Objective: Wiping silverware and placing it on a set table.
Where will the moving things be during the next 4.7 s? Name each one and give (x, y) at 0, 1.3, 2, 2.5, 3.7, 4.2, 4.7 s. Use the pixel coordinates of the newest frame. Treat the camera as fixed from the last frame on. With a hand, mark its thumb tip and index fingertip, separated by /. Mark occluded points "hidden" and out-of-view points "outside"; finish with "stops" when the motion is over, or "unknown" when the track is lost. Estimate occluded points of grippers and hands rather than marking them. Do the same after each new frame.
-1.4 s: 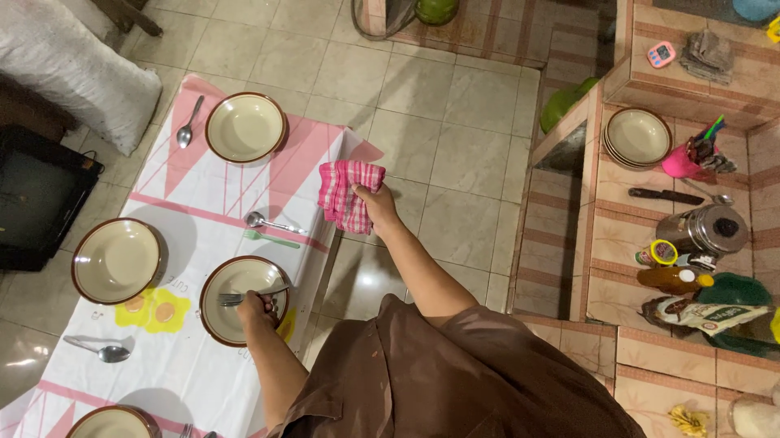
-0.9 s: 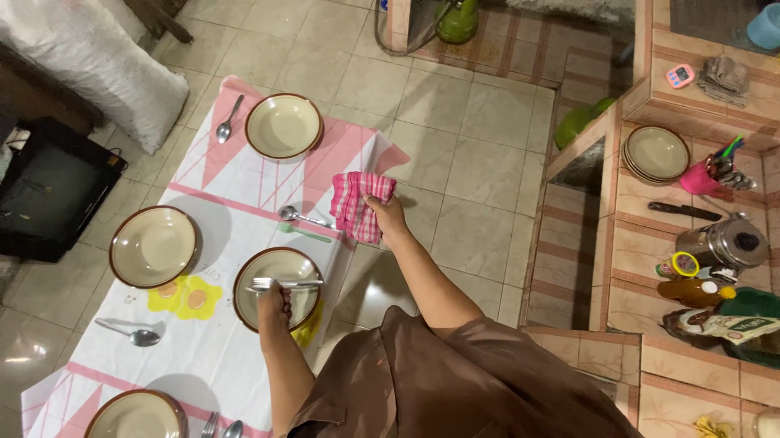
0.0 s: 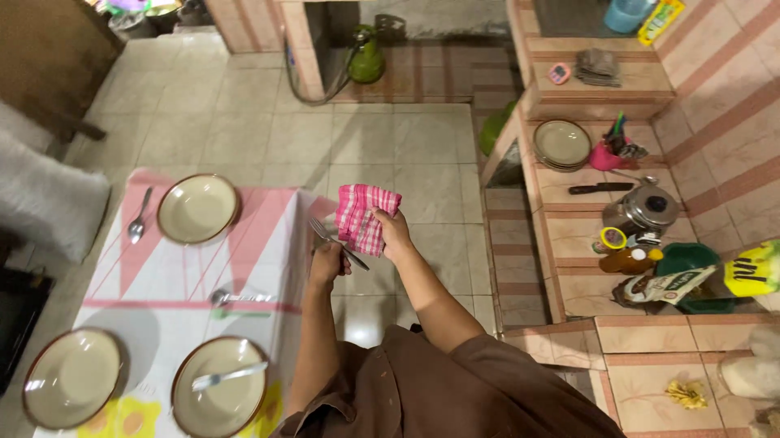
pink checkered cloth: (364, 217) (403, 94) (396, 80) (404, 46) (246, 22) (182, 31) (123, 11)
metal fork: (338, 243) hidden (379, 72) (396, 52) (244, 26) (187, 38) (133, 14)
left hand: (339, 243)/(345, 251) (400, 118)/(406, 125) (372, 87)/(373, 92) (395, 56)/(396, 65) (245, 30)/(255, 37) (187, 35)/(200, 40) (134, 17)/(146, 20)
right hand: (374, 207)/(373, 202) (402, 110)/(402, 93) (403, 83)/(407, 73) (412, 48)/(408, 47) (248, 13)/(246, 17) (183, 25)/(181, 27) (124, 6)/(121, 7)

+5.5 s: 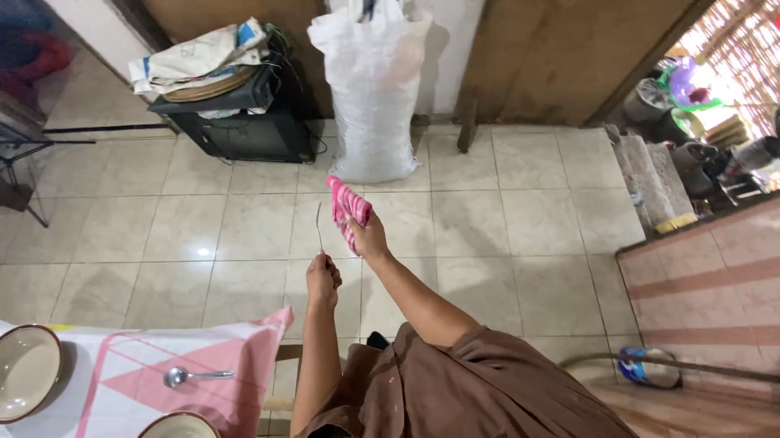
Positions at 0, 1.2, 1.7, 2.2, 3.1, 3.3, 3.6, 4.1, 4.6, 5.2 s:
pink checkered cloth: (347, 211) (265, 113) (176, 141) (83, 193) outside outside outside (61, 372) (66, 379) (35, 392)
metal fork: (319, 231) (272, 133) (188, 160) (86, 204) outside outside (35, 308) (73, 371) (72, 358) (129, 374)
left hand: (320, 249)/(328, 263) (286, 160)/(295, 167) (193, 171)/(211, 169) (109, 218)/(132, 217) (36, 273)/(56, 266) (54, 280)/(72, 272) (96, 301)/(110, 292) (131, 344)/(138, 333) (129, 339)/(145, 326) (183, 372)/(195, 364)
right hand: (348, 216)/(352, 205) (272, 106)/(264, 108) (194, 143)/(182, 138) (82, 185)/(68, 185) outside outside outside (58, 367)/(43, 380) (54, 380)/(39, 399) (33, 385)/(16, 398)

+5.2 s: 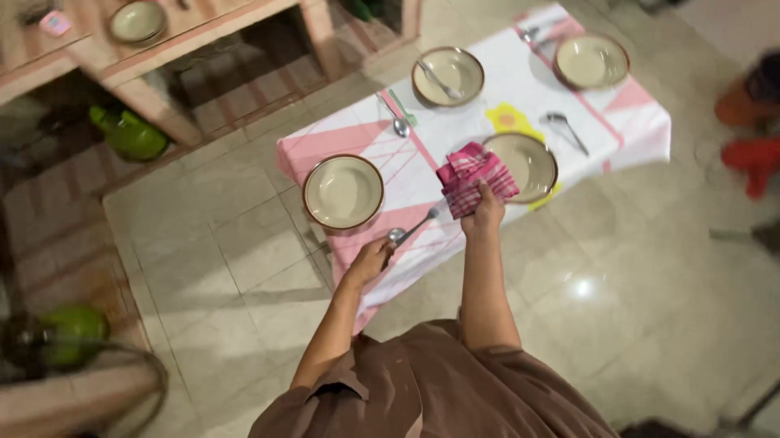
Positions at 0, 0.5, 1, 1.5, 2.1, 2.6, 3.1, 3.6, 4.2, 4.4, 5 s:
pink checkered cloth: (475, 178) (463, 233) (426, 246) (406, 253) (413, 259) (399, 239) (270, 130) (207, 42) outside outside outside
metal fork: (418, 225) (381, 239) (369, 243) (372, 242) (368, 232) (368, 241) stops
left hand: (395, 243)/(394, 253) (354, 257)/(350, 266) (344, 258)/(343, 268) (351, 253)/(342, 264) (347, 244)/(342, 258) (320, 231)/(319, 248) (212, 150)/(217, 163) (165, 70)/(168, 84) outside outside outside
right hand: (479, 181)/(484, 168) (468, 237)/(478, 229) (432, 247)/(443, 240) (409, 258)/(422, 254) (419, 261)/(432, 255) (405, 244)/(416, 237) (278, 129)/(286, 125) (213, 39)/(218, 36) outside outside outside

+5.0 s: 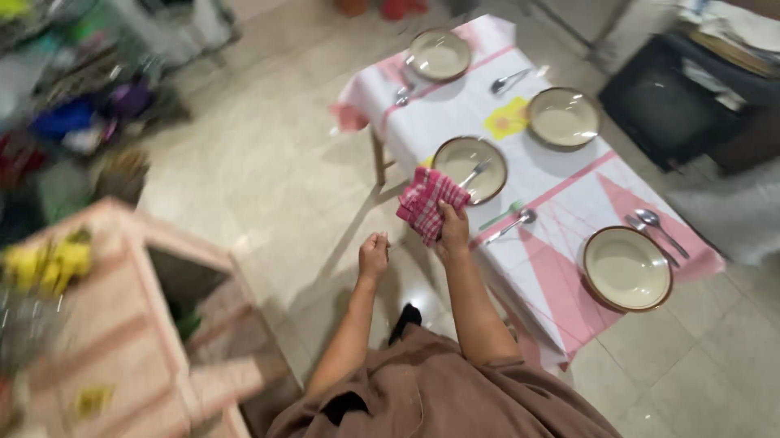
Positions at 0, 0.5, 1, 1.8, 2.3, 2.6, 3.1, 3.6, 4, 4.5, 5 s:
pink checkered cloth: (430, 202) (515, 179) (523, 201) (500, 177) (405, 96) (312, 83) (252, 60) outside outside outside outside
metal fork: (473, 174) (471, 186) (480, 176) (470, 151) (389, 137) (314, 128) (260, 84) (288, 5) outside outside outside
left hand: (385, 231)/(387, 246) (455, 196)/(452, 201) (470, 190)/(461, 187) (456, 160)/(452, 168) (373, 139)/(374, 143) (299, 127)/(301, 128) (244, 99)/(250, 99) (271, 16)/(273, 17) outside outside outside
right hand: (442, 204)/(445, 192) (523, 184)/(530, 178) (530, 206)/(538, 204) (504, 178)/(511, 174) (392, 113)/(398, 91) (309, 102)/(310, 75) (265, 56)/(262, 52) outside outside outside outside

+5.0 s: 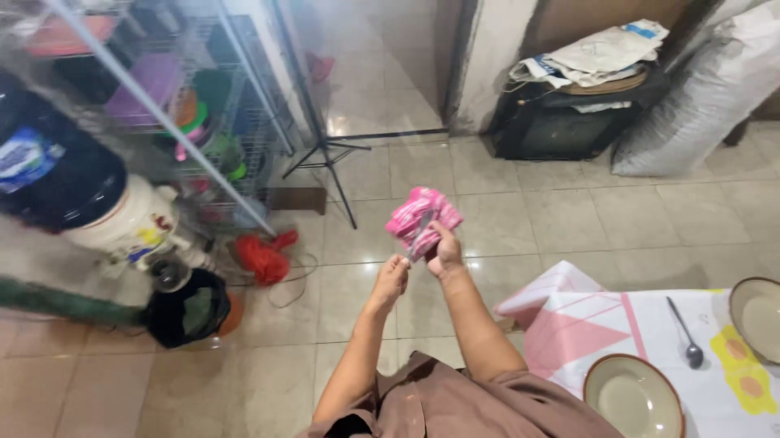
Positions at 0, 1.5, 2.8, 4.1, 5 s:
pink checkered cloth: (423, 220) (740, 164) outside outside outside
metal fork: (417, 237) (678, 157) outside (734, 343) (754, 355)
left hand: (407, 258)/(410, 266) (649, 155)/(645, 159) (774, 240)/(770, 245) (726, 322)/(710, 314) (736, 326)/(727, 321)
right hand: (434, 220)/(430, 219) (708, 176)/(744, 156) (779, 284)/outside outside outside

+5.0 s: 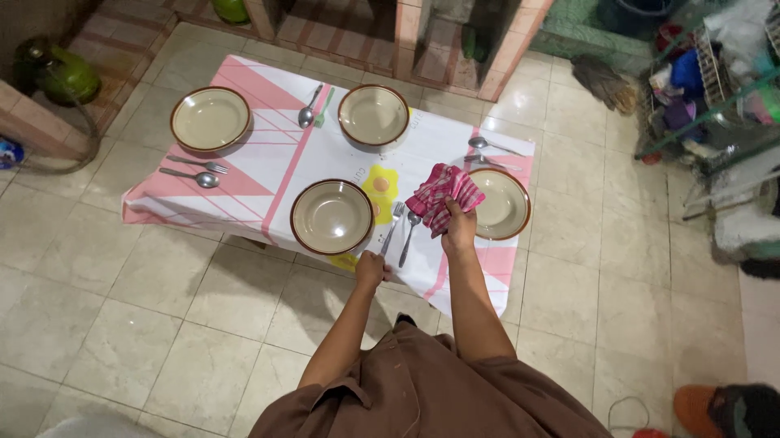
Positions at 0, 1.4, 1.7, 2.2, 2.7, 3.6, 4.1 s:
pink checkered cloth: (442, 196) outside outside outside outside outside outside
left hand: (383, 253)/(382, 258) outside outside outside outside outside outside
right hand: (448, 197)/(455, 187) outside outside outside outside outside outside

